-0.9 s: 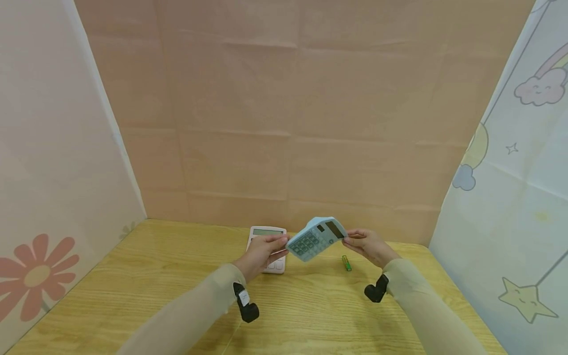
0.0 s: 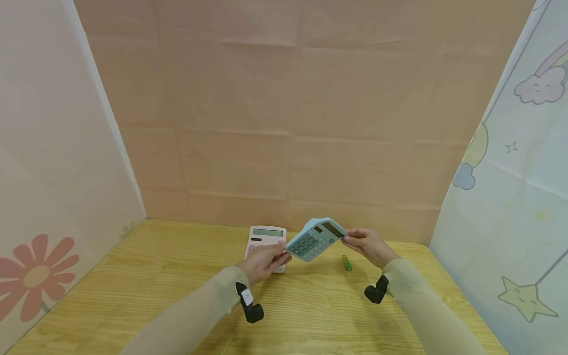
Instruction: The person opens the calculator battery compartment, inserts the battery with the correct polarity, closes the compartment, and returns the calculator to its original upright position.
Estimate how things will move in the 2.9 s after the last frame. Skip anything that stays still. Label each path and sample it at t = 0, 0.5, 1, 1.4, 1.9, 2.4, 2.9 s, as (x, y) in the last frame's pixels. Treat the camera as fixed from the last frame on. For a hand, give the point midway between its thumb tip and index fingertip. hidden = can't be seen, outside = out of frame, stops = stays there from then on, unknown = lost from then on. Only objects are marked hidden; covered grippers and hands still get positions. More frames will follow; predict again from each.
light blue calculator: (315, 240) (315, 241) (314, 241) (314, 241) (316, 248) (316, 255) (317, 261)
left hand: (289, 247) (289, 247) (288, 246) (287, 246) (291, 253) (295, 256) (296, 265)
right hand: (350, 238) (350, 238) (348, 241) (351, 236) (350, 240) (347, 245) (347, 251)

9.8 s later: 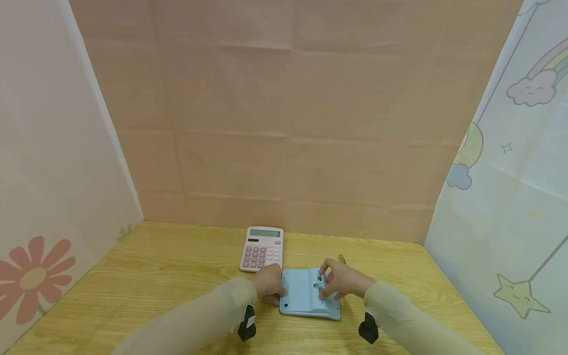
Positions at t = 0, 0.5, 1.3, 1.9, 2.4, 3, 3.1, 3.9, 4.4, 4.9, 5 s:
light blue battery cover: (322, 284) (325, 278) (347, 271) (351, 279) stops
right hand: (325, 290) (329, 283) (351, 277) (354, 287) (353, 287) (353, 288) (353, 288) (355, 252) (344, 257) stops

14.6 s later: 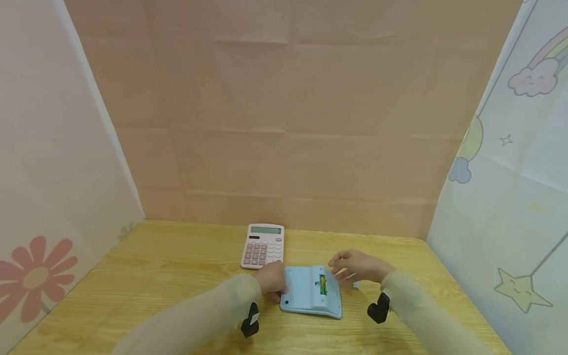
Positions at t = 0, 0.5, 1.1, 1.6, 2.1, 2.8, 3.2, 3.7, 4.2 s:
light blue battery cover: (356, 285) (356, 285) (354, 277) (353, 276) (353, 275) (353, 275) (346, 271) (327, 274) (326, 278)
right hand: (336, 269) (362, 267) (360, 280) (359, 284) (358, 283) (358, 283) (352, 279) (331, 279) (329, 286)

